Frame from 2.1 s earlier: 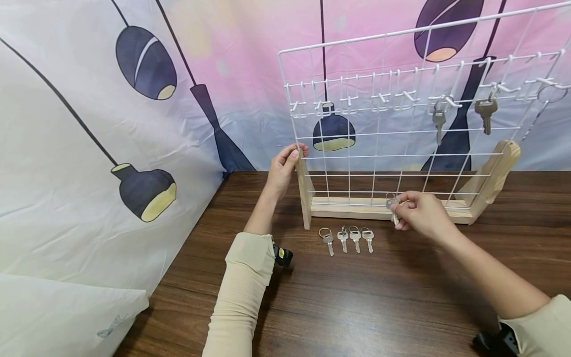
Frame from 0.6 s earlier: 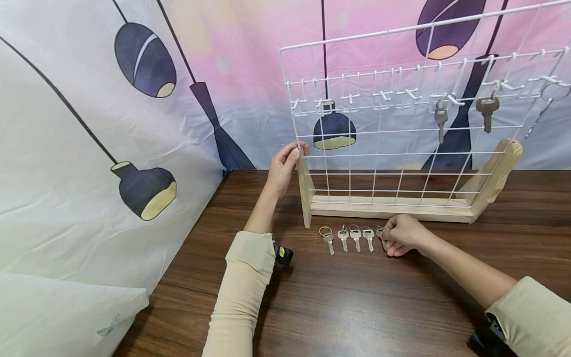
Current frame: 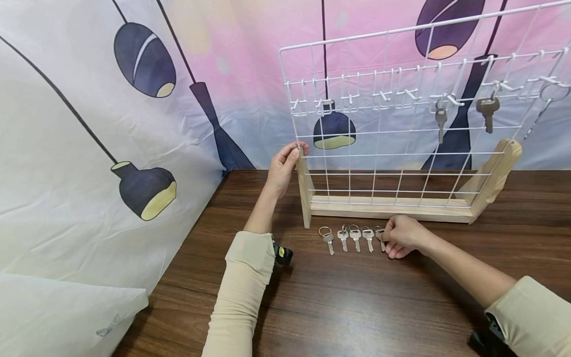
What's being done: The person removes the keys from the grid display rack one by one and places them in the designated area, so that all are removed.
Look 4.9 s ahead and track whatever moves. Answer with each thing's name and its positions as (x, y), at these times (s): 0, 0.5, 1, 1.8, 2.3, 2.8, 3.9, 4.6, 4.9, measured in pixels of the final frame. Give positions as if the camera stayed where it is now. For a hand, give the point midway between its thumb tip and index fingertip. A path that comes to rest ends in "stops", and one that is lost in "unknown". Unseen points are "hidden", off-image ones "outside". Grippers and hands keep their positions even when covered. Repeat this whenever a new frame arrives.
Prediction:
medium silver key with ring: (441, 119) (441, 119) (441, 119) (441, 117) (446, 119) (452, 124) (443, 159) (413, 201) (406, 215)
right hand: (376, 238) (376, 238) (390, 214) (437, 115) (440, 117) (443, 125) (435, 161) (407, 200) (399, 216)

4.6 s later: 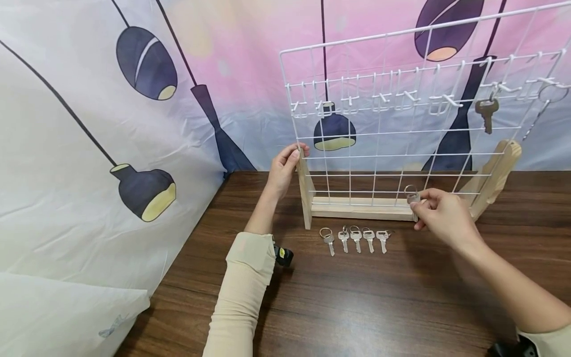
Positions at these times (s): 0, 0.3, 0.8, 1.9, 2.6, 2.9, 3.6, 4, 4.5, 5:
medium silver key with ring: (413, 201) (406, 216) (400, 234) (398, 237) stops
right hand: (408, 200) (399, 217) (393, 239) (393, 243) (394, 242) (395, 239) (473, 159) (486, 107) (481, 107) (489, 115)

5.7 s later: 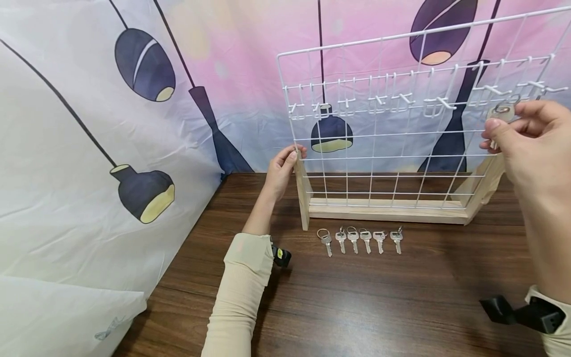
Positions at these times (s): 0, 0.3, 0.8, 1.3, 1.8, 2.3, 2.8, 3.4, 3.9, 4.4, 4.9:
broad-headed silver key with ring: (501, 117) (499, 118) (484, 141) (461, 176) (437, 203) (424, 223) (415, 236) stops
right hand: (493, 116) (491, 119) (476, 143) (455, 175) (430, 205) (414, 226) (406, 241) stops

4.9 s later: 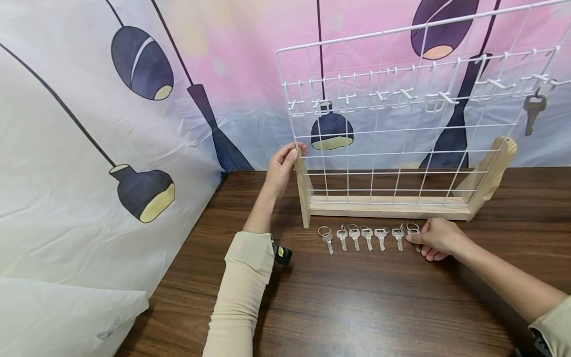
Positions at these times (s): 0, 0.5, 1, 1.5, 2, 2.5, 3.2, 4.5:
large silver key with ring: (534, 109) (534, 109) (534, 107) (538, 111) (548, 112) (546, 111) (514, 154) (438, 230)
right hand: (407, 241) (464, 179) (530, 108) (527, 113) (536, 112) (536, 111) (500, 157) (432, 235)

